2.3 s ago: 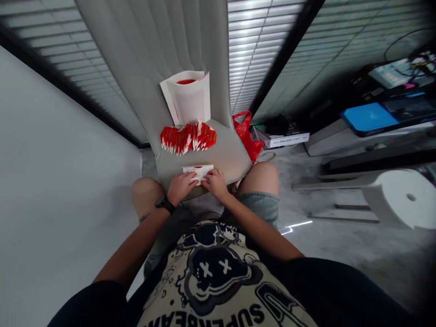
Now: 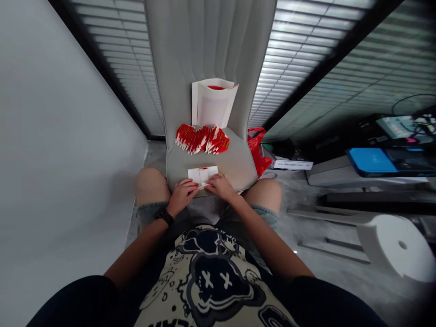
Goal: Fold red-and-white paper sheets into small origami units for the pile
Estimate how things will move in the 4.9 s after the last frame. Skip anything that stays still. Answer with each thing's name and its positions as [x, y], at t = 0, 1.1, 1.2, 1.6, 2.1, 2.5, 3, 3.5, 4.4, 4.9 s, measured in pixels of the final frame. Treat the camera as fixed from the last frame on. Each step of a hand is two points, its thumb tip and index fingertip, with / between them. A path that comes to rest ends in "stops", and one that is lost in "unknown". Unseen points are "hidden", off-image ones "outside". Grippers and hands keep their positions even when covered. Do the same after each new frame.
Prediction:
left hand: [198, 190]/[199, 191] [207, 203]/[209, 189] [207, 202]/[208, 189] [205, 199]/[209, 187] [205, 203]/[208, 185] [209, 191]/[210, 185] [209, 192]/[210, 191] [210, 197]/[213, 190] [203, 180]/[206, 175] [203, 183]/[207, 177]
right hand: [205, 187]/[208, 186] [205, 181]/[210, 174] [206, 179]/[210, 174] [210, 194]/[207, 183] [210, 196]/[207, 184] [205, 173]/[199, 164] [206, 182]/[202, 177] [205, 177]/[205, 169] [213, 178]/[212, 171] [210, 185]/[210, 172]

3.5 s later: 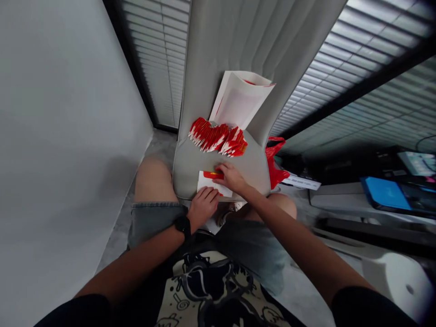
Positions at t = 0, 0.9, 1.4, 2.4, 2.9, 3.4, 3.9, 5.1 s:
red-and-white folded paper sheet: [215, 183] [217, 181] [217, 180] [217, 178] [219, 183] [218, 183] [217, 181] [225, 183]
left hand: [218, 203]/[222, 196] [213, 183]/[217, 177] [213, 187]/[218, 180] [211, 182]/[216, 171] [218, 181]/[223, 177] [220, 178]/[222, 173] [222, 176]/[224, 165] [226, 167]/[226, 167]
right hand: [214, 180]/[216, 171] [223, 182]/[222, 174] [219, 190]/[221, 175] [220, 186]/[223, 172] [227, 173]/[231, 172] [228, 173]/[227, 174] [225, 173]/[225, 171] [232, 171]/[229, 168]

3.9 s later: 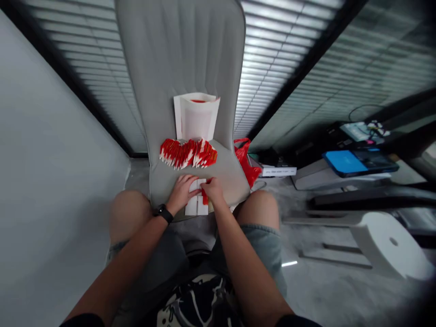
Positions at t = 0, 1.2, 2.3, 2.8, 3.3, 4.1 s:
left hand: [199, 191]/[199, 180] [200, 181]/[201, 181] stops

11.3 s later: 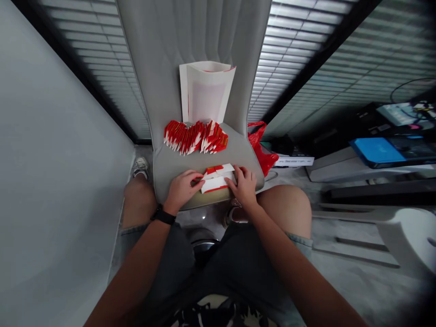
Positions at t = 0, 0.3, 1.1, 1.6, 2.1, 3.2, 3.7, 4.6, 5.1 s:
red-and-white folded paper sheet: [218, 178] [218, 176] [218, 180] [218, 182] [218, 180] [216, 180] [214, 179] [207, 175] [207, 175]
left hand: [203, 181]/[204, 177] [204, 182]/[206, 178] [203, 189]/[208, 183] [208, 196]/[214, 187] [208, 197]/[212, 194] [208, 212]/[214, 199] [209, 213]/[214, 198] [207, 210]/[213, 194] [206, 209]/[212, 193]
right hand: [227, 178]/[234, 166] [232, 174]/[236, 162] [216, 203]/[212, 194] [223, 202]/[215, 199] [220, 198]/[218, 195] [215, 193]/[218, 191] [215, 191]/[216, 189] [212, 185]/[213, 184] [218, 187]/[215, 182]

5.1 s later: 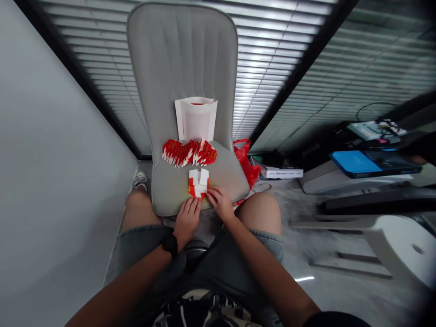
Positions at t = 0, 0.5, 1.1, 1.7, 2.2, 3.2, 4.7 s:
left hand: [197, 214]/[202, 200] [199, 215]/[204, 200] [199, 216]/[204, 199] [199, 215]/[205, 200] [188, 192]/[191, 182] [195, 182]/[196, 181] [193, 171]/[195, 169]
right hand: [207, 194]/[205, 190] [208, 199]/[204, 192] [208, 200]/[206, 192] [206, 204]/[205, 192] [208, 175]/[212, 176] unknown

